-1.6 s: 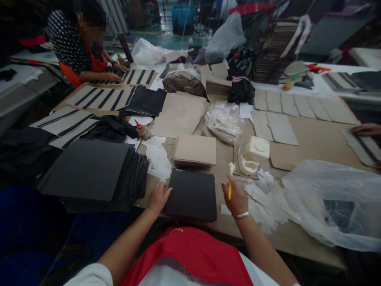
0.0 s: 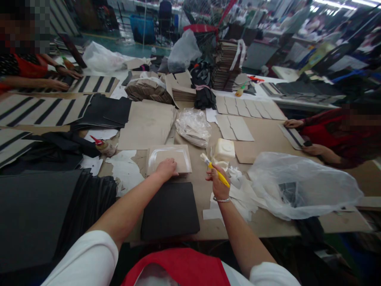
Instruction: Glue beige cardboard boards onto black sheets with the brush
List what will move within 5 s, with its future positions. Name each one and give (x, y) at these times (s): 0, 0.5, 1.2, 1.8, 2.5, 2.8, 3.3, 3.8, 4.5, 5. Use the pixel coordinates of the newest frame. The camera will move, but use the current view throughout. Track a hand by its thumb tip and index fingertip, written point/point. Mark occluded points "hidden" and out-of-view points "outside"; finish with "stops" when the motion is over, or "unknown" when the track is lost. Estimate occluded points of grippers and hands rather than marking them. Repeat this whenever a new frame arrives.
yellow glue brush: (216, 171) (213, 186) (209, 206) (198, 202) (199, 200) (197, 200) (196, 197) (174, 192) (211, 196) (210, 216)
beige cardboard board: (169, 160) (160, 148) (176, 204) (169, 206) stops
left hand: (177, 174)/(175, 167) (154, 163)/(151, 163) (148, 213)/(149, 218) (145, 217)/(143, 226) (148, 217)/(144, 226) (147, 216)/(144, 225) (146, 216)/(142, 224) (156, 219)/(162, 212) (167, 218)/(165, 212) (170, 219)/(178, 211)

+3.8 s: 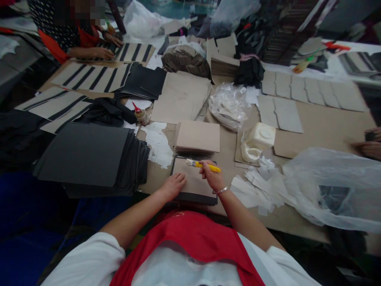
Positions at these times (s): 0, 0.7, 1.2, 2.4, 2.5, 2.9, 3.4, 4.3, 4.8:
yellow glue brush: (204, 165) (240, 177) (230, 197) (227, 165) (224, 163) (222, 162) (217, 165) (225, 174) (261, 183)
white strip: hidden hidden (234, 196) (200, 165) (198, 162) (197, 161) (199, 162) (199, 167) (199, 167)
left hand: (182, 184)/(187, 181) (191, 186)/(190, 182) (194, 188)/(201, 184) (183, 163)/(181, 166) (181, 162)/(179, 164) (181, 161)/(177, 165) (196, 174)/(199, 164) (186, 181)/(184, 166) (143, 172)/(145, 172)
right hand: (203, 163)/(200, 164) (238, 175)/(235, 171) (227, 200)/(226, 196) (217, 168)/(220, 165) (215, 167)/(217, 163) (213, 166)/(215, 162) (209, 171)/(208, 167) (220, 179)/(217, 175) (251, 184)/(252, 173)

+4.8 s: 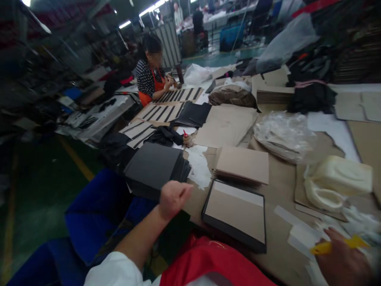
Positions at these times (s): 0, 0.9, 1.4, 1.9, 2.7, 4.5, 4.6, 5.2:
yellow glue brush: (342, 245) (288, 220) (278, 216) (363, 211) hidden (289, 184) (296, 186) (303, 193)
black sheet: (154, 164) (189, 181) (235, 213) stops
beige cardboard board: (243, 164) (243, 164) (243, 164) (243, 164) (243, 164) (243, 164) (242, 164) (247, 155)
left hand: (189, 186)/(189, 187) (176, 186)/(173, 175) (212, 207)/(206, 195) (219, 229)/(231, 221) (226, 233)/(233, 214) (250, 180)/(250, 173) (250, 180)/(249, 173) (243, 163)/(242, 163)
right hand: (322, 240)/(323, 224) (268, 219)/(273, 209) (261, 219)/(266, 213) (357, 203)/(349, 205) unknown

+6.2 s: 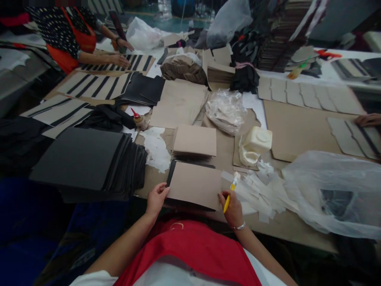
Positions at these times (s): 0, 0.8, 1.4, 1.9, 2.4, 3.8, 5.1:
yellow glue brush: (231, 193) (224, 187) (223, 186) (220, 184) (224, 180) (226, 173) (235, 177)
left hand: (169, 188)/(168, 185) (169, 185)/(169, 186) (170, 186)/(169, 187) (168, 185)/(168, 186) (171, 183)/(178, 176) (186, 193)/(187, 178) (201, 187)/(202, 181)
right hand: (220, 195)/(223, 193) (215, 188)/(216, 187) (215, 188)/(215, 186) (212, 188)/(214, 184) (213, 186)/(216, 181) (223, 169)/(222, 172) (231, 181)/(229, 177)

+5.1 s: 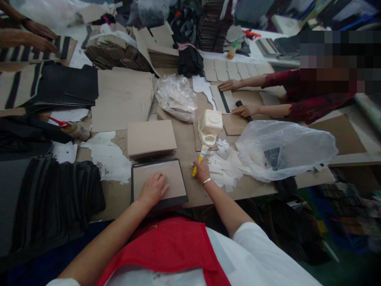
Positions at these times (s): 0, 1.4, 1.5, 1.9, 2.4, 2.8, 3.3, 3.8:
yellow glue brush: (199, 162) (174, 169) (177, 165) (179, 156) (178, 156) (177, 157) (174, 166) (179, 166)
white strip: hidden (149, 175) (151, 171) (152, 167) (152, 166) (151, 167) (157, 167) (157, 167)
left hand: (167, 185)/(166, 178) (136, 175)/(140, 182) (136, 175)/(139, 181) (137, 172)/(138, 177) (136, 171)/(136, 177) (136, 171)/(136, 177) (159, 181)/(156, 166) (168, 171)/(169, 160)
right hand: (196, 167)/(194, 164) (165, 176)/(166, 173) (169, 172)/(171, 170) (170, 163)/(172, 160) (169, 163)/(171, 159) (169, 163)/(171, 160) (170, 173)/(167, 169) (175, 174)/(170, 169)

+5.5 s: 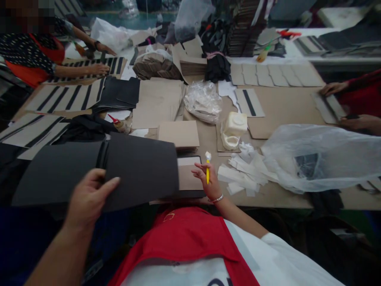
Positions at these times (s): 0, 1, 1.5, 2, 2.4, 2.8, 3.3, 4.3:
yellow glue brush: (208, 168) (184, 129) (184, 117) (208, 143) (193, 122) (211, 120) (213, 141) (209, 173)
black sheet: (140, 170) (181, 177) stops
beige cardboard board: (179, 133) (179, 133) (179, 133) (179, 133) (179, 133) (179, 133) (168, 120) (179, 176)
left hand: (130, 180)/(124, 177) (183, 154)/(184, 148) (185, 153)/(184, 143) (183, 147)/(182, 141) (182, 147)/(181, 143) (183, 146)/(181, 144) (163, 135)/(159, 133) (156, 182)/(157, 187)
right hand: (200, 171)/(201, 167) (182, 126)/(180, 131) (179, 114)/(179, 117) (206, 139)/(206, 142) (192, 118)/(191, 121) (210, 116)/(209, 120) (204, 141)/(205, 140) (200, 178)/(202, 177)

